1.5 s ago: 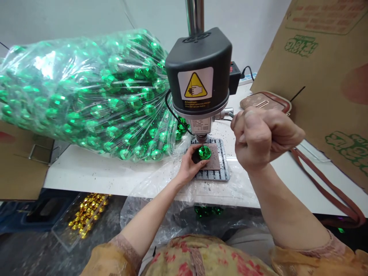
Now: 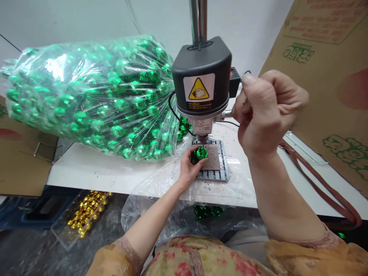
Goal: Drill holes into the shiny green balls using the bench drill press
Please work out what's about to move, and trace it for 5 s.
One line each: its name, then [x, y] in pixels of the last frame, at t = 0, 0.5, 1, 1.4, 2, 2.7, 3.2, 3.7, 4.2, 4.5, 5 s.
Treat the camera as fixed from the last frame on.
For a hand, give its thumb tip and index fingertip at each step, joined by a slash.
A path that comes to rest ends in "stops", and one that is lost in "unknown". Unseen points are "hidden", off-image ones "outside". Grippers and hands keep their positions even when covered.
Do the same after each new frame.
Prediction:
shiny green ball: [201, 154] [206, 216] hidden hidden hidden hidden hidden hidden hidden hidden hidden
shiny green ball: hidden hidden hidden [182, 141] [187, 148] [199, 150] [204, 153] stops
left hand: [207, 158]/[200, 148] [209, 231]/[219, 220] [183, 138]/[185, 134] [183, 140]/[180, 132] [188, 146]/[186, 142] [203, 153]/[196, 144] [209, 159]/[203, 147] stops
right hand: [242, 75]/[254, 113] [242, 78]/[254, 117] [243, 83]/[252, 119] [244, 85]/[254, 122] [245, 86]/[254, 123] [246, 91]/[244, 119] [245, 92]/[252, 123] [243, 113]/[252, 140] [238, 127]/[249, 148] [236, 131]/[251, 150] [240, 114]/[251, 141]

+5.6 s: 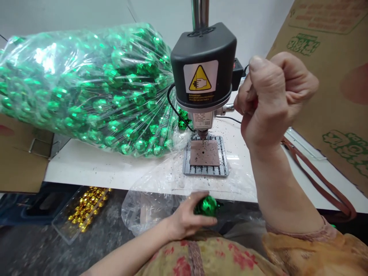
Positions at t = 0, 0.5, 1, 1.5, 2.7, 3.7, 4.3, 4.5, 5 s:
drill press feed lever: [235, 107] [233, 107] [234, 104] [234, 106] [237, 104] [233, 113] [233, 116] [232, 116] [233, 107]
shiny green ball: hidden hidden hidden [188, 145] [203, 150] stops
left hand: [206, 220]/[213, 217] [183, 156]/[191, 152] [184, 129]/[185, 121] [186, 144]/[185, 136] [207, 155]/[202, 141] stops
right hand: [248, 59]/[263, 99] [251, 67]/[259, 104] [251, 66]/[256, 108] [256, 58]/[257, 109] [261, 60]/[259, 109] [243, 117]/[254, 141] [236, 131]/[252, 149] [234, 133]/[252, 150] [245, 58]/[257, 96]

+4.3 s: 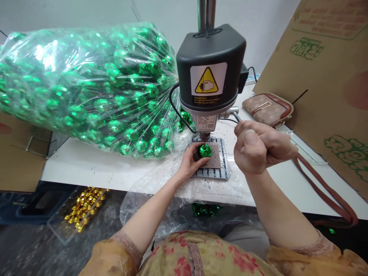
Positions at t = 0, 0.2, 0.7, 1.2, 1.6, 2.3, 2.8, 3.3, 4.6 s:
drill press feed lever: [238, 119] [237, 119] [239, 110] [240, 108] [240, 109] [240, 109] [241, 110] [243, 109] [238, 114]
shiny green ball: [205, 151] [206, 151] [203, 152] [208, 216] hidden hidden hidden hidden hidden
shiny green ball: hidden hidden hidden hidden hidden [178, 129] [191, 146] [203, 147] [205, 151]
left hand: [209, 157]/[204, 144] [209, 157]/[204, 144] [209, 155]/[202, 144] [202, 234]/[221, 234] [183, 134]/[188, 130] [183, 131]/[181, 127] [189, 142]/[185, 139] [206, 151]/[199, 141] [210, 158]/[203, 144]
right hand: [242, 135]/[257, 153] [240, 136]/[256, 154] [254, 61]/[266, 100] [260, 53]/[269, 100] [260, 62]/[268, 102] [260, 65]/[268, 107] [267, 58]/[266, 108] [268, 67]/[265, 112] [256, 114]/[260, 142]

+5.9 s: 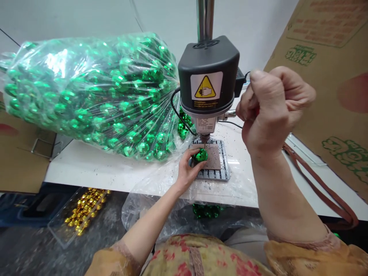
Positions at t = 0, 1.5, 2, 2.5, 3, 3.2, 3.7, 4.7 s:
shiny green ball: hidden [190, 148] [201, 148] [205, 151] stops
left hand: [207, 163]/[200, 152] [187, 145]/[183, 141] [205, 151]/[198, 142] [210, 159]/[203, 146] stops
right hand: [248, 71]/[260, 107] [255, 79]/[261, 116] [254, 78]/[260, 116] [251, 84]/[259, 121] [252, 104]/[259, 136] [249, 111]/[258, 139] [243, 125]/[253, 147] [248, 84]/[256, 118]

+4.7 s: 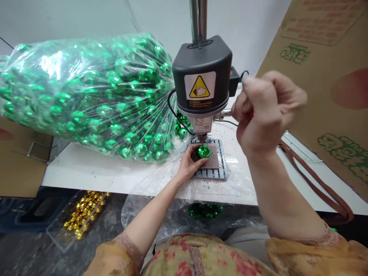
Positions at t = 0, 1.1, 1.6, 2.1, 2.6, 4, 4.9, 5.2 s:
drill press feed lever: [232, 113] [231, 113] [231, 112] [233, 112] [242, 112] [237, 112] [230, 118] [230, 119]
shiny green ball: hidden [180, 132] [178, 141] [183, 157] [189, 156] [203, 152] stops
left hand: [209, 158]/[202, 146] [181, 136]/[183, 130] [180, 138]/[179, 134] [189, 158]/[179, 150] [192, 155]/[184, 148] [208, 158]/[202, 145] stops
right hand: [242, 84]/[251, 117] [245, 65]/[255, 103] [245, 70]/[254, 106] [248, 63]/[255, 107] [262, 67]/[255, 108] [255, 68]/[254, 113] [240, 126]/[250, 148] [235, 132]/[250, 150]

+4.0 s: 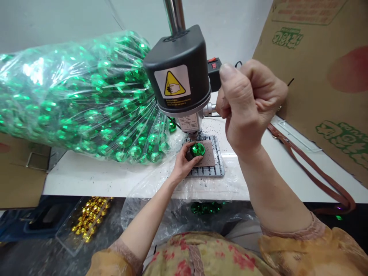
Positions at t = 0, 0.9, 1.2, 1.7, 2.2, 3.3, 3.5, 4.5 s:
shiny green ball: [198, 150] [199, 151] [199, 150] [198, 151] [191, 158] [185, 165] [186, 165] [187, 168]
left hand: [203, 156]/[196, 143] [203, 156]/[197, 144] [203, 157]/[197, 144] [203, 156]/[196, 144] [200, 162]/[188, 155] [193, 168]/[187, 164] [193, 170]/[183, 169] [195, 173]/[185, 169]
right hand: [225, 57]/[236, 107] [223, 122]/[239, 144] [220, 129]/[239, 147] [225, 73]/[239, 110] [224, 56]/[241, 95] [223, 57]/[242, 93] [225, 58]/[242, 97] [225, 58]/[240, 95]

